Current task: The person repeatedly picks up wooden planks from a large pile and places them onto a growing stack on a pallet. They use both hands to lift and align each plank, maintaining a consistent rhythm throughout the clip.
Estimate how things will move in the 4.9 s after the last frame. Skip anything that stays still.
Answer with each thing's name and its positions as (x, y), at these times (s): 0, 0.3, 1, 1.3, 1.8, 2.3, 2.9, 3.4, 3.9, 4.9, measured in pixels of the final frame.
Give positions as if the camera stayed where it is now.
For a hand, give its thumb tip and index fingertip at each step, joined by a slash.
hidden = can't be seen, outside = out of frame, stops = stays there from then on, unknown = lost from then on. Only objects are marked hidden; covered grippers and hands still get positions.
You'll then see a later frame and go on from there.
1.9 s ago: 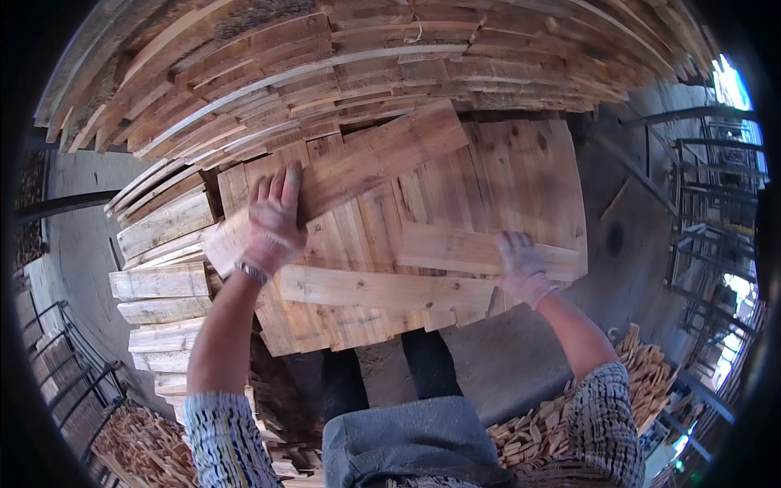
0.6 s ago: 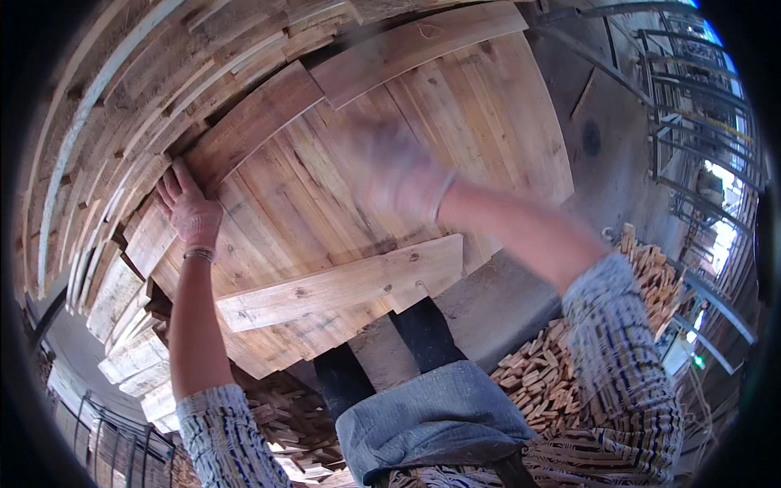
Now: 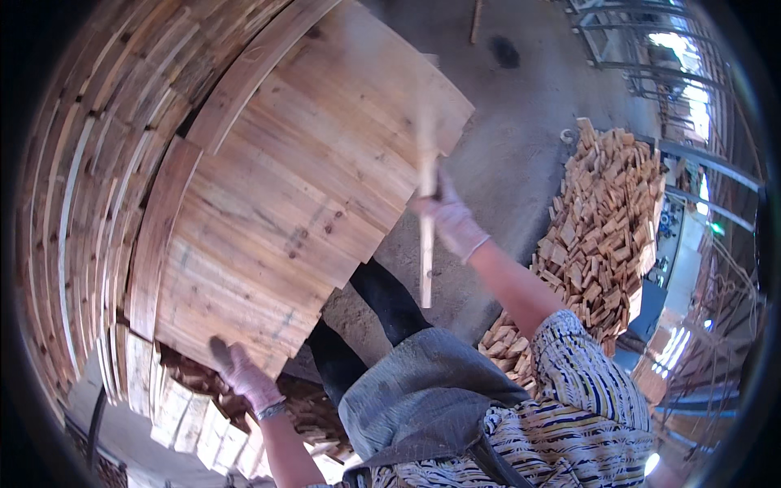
pale plank with small knots: (427, 183) (445, 213) (415, 214) (374, 204) (288, 251) (275, 255) (303, 226) (383, 162) (503, 99) (373, 125)
bunch of orange-tinted planks: hidden hidden (250, 444) (250, 444) (244, 445) (253, 441) (258, 444) (292, 420) (235, 328) (268, 323)
left hand: (237, 344)/(213, 337) (306, 357)/(288, 344) (297, 398)/(286, 393) (258, 432)/(267, 430) (243, 426)/(257, 437) (259, 441)/(270, 440) (257, 441)/(260, 433) (298, 429)/(301, 418) (303, 382)/(275, 361) (283, 323)/(249, 309)
right hand: (415, 210)/(428, 179) (439, 197)/(439, 190) (407, 175)/(409, 171) (356, 193)/(368, 166) (299, 259)/(306, 228) (294, 268)/(285, 217) (335, 235)/(317, 188) (383, 182)/(392, 134) (490, 79)/(494, 79) (410, 139)/(393, 96)

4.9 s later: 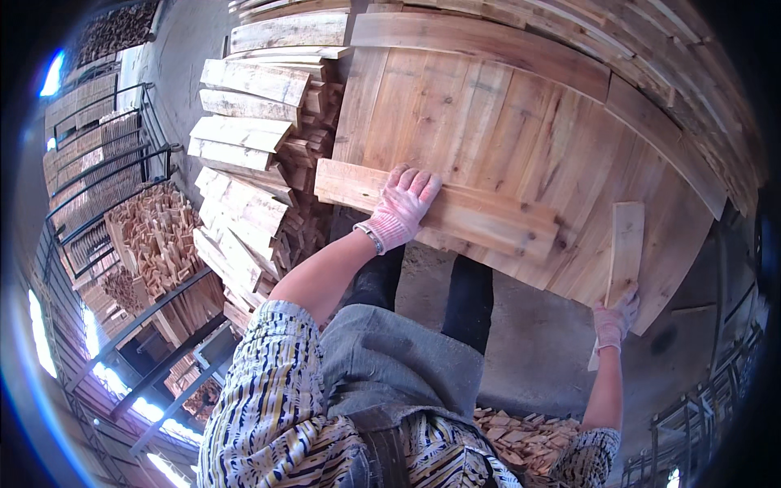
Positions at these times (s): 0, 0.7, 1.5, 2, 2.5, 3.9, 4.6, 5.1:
pale plank with small knots: (622, 274) (577, 284) stops
long golden plank: hidden hidden (240, 171) (242, 162) (226, 192) (249, 237) (485, 217) (418, 116)
short whitish plank: hidden hidden (237, 134) (229, 131) (202, 147) (220, 130) stops
bunch of reddish planks: hidden hidden hidden hidden hidden (264, 209) (559, 216) (588, 213)
left hand: (426, 214)/(442, 177) (410, 210)/(427, 181) (232, 145)/(247, 158) (246, 154)/(248, 179) (230, 195)/(242, 191) (239, 243)/(251, 236) (476, 250)/(471, 215) (422, 149)/(384, 117)
right hand: (605, 300)/(640, 282) (594, 316)/(602, 280) (391, 258)/(411, 226) (298, 135)/(333, 133) (248, 176)/(274, 165) (282, 245)/(304, 236) (524, 269)/(580, 248) (580, 242)/(626, 240)

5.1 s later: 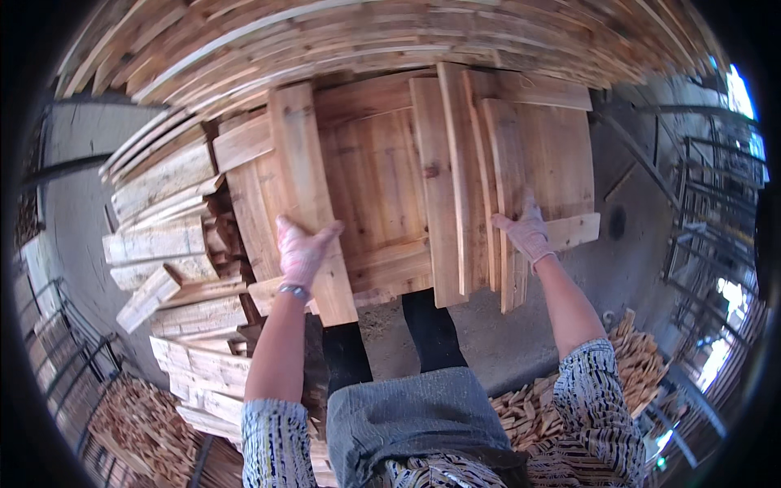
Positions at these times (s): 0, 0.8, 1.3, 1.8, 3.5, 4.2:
long golden plank: (310, 201) (271, 216) (256, 211) (252, 213) stops
wide greyish-white plank: hidden (312, 195) (316, 194) (287, 207) (276, 203) (276, 203)
brown knotty plank: (434, 195) (357, 202) (299, 203) stops
bunch of reddish planks: (486, 189) (475, 176) (475, 176) (475, 176) (457, 197) (440, 183)
left hand: (328, 227)/(283, 217) (289, 234)/(262, 223) (264, 225)/(248, 216) (258, 233)/(242, 221) (289, 219)/(230, 210) (293, 222)/(233, 211)
right hand: (494, 215)/(528, 186) (359, 213)/(377, 180) (306, 209)/(336, 167) (281, 224)/(308, 186) (440, 235)/(482, 195) (435, 222)/(466, 186)

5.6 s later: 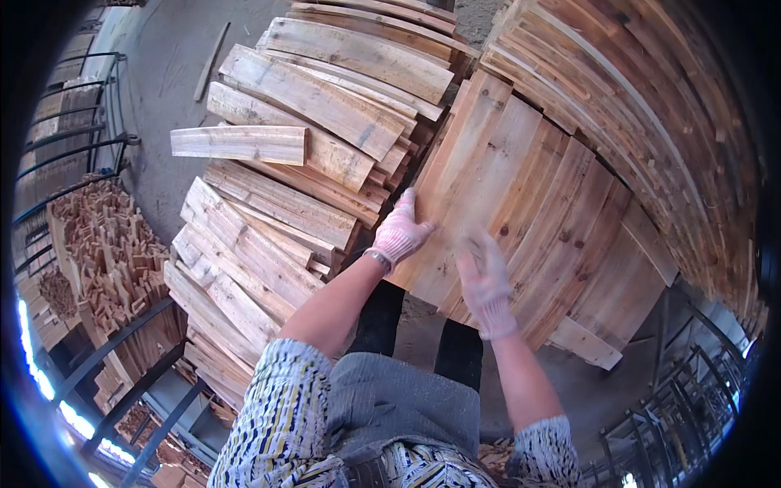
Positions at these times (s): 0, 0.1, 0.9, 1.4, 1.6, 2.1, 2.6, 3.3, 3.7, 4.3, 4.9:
short whitish plank: (238, 144) (238, 144) (235, 168) (224, 178) (222, 163) hidden hidden hidden hidden hidden hidden
wide plank with grey stripes: (312, 100) (312, 100) (287, 154) (268, 178) (270, 179) (254, 226) (361, 235) (602, 289) stops
long cream plank: hidden hidden (297, 115) (273, 126) (295, 146) (269, 200) (395, 234) (615, 310) (618, 294) (607, 286) (616, 296)
left hand: (434, 226)/(407, 193) (424, 232)/(404, 195) (269, 165)/(271, 170) (276, 214)/(289, 205) (239, 208)/(266, 198) (244, 262)/(263, 255) (380, 352)/(377, 320) (563, 342)/(565, 309) (501, 235)/(493, 175) (493, 240)/(490, 177) (522, 250)/(512, 188)
right hand: (458, 251)/(481, 224) (439, 190)/(450, 178) (312, 190)/(350, 146) (290, 197)/(320, 166) (304, 170)/(341, 135) (279, 266)/(301, 219) (362, 288)/(425, 222) (596, 303)/(622, 301) (594, 294)/(620, 295) (588, 285)/(615, 285) (608, 292)/(625, 289)

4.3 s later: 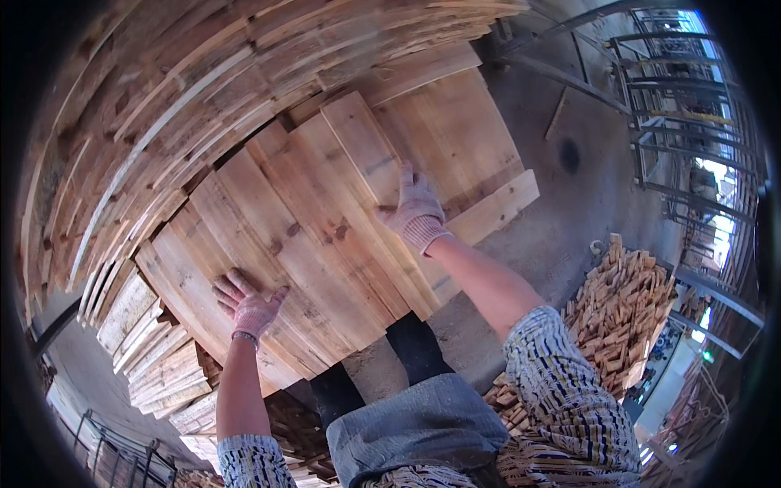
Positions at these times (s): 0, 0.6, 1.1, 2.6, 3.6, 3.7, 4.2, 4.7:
long cream plank: (388, 189) (416, 175) (428, 178) (428, 178) (428, 178) (428, 178) hidden hidden
tan plank with grey marks: hidden hidden hidden (246, 339) (454, 167) (461, 161) (436, 167) (436, 167)
light plank with grey stripes: hidden hidden hidden (253, 340) (483, 159) (482, 141) (476, 158) (470, 175)
plank with reddish knots: hidden hidden hidden (256, 342) (491, 156) (491, 139) (459, 131) (500, 142)
left hand: (284, 293)/(226, 272) (292, 281)/(237, 262) (215, 351)/(201, 347) (292, 380)/(255, 366) (360, 229)/(283, 215) (360, 230)/(284, 218) (347, 236)/(277, 223) (357, 236)/(284, 223)
right hand: (387, 203)/(416, 158) (419, 173)/(435, 140) (256, 365)/(231, 327) (346, 429)/(333, 390) (495, 202)/(500, 168) (493, 184)/(500, 155) (459, 182)/(478, 140) (504, 179)/(520, 146)

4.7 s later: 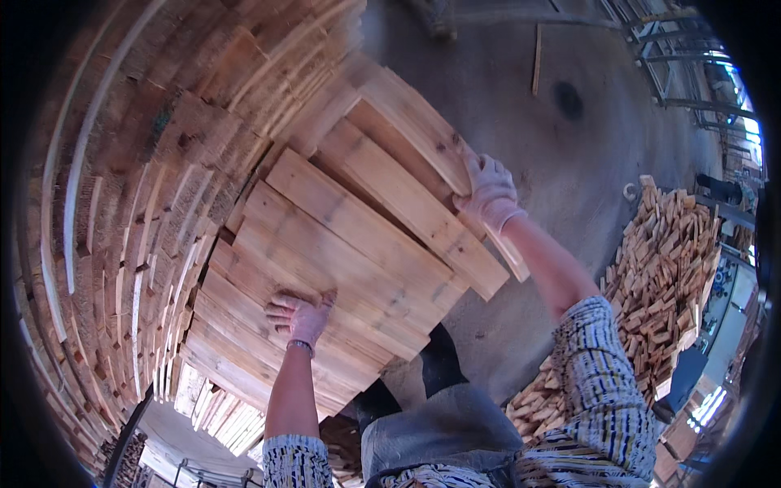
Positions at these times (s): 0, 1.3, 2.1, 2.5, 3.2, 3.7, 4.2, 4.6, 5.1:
light plank with grey stripes: (415, 207) (398, 199) (433, 172) (428, 180) (421, 192) stops
plank with reddish knots: (442, 152) (448, 145) (439, 147) (418, 170) (553, 148) (523, 168) (510, 188) (483, 141) (420, 164)
left hand: (335, 294)/(273, 301) (328, 297)/(269, 303) (323, 296)/(270, 301) (326, 294)/(270, 299) (315, 306)/(267, 308) (324, 306)/(270, 309) (326, 307)/(268, 308) unknown
right hand: (457, 195)/(466, 148) (400, 187)/(400, 171) (442, 191)/(447, 143) (411, 188)/(416, 144) (525, 126)/(533, 127) (506, 133)/(513, 128) (488, 145)/(496, 134) (489, 145)/(490, 120) (425, 205)/(445, 146)

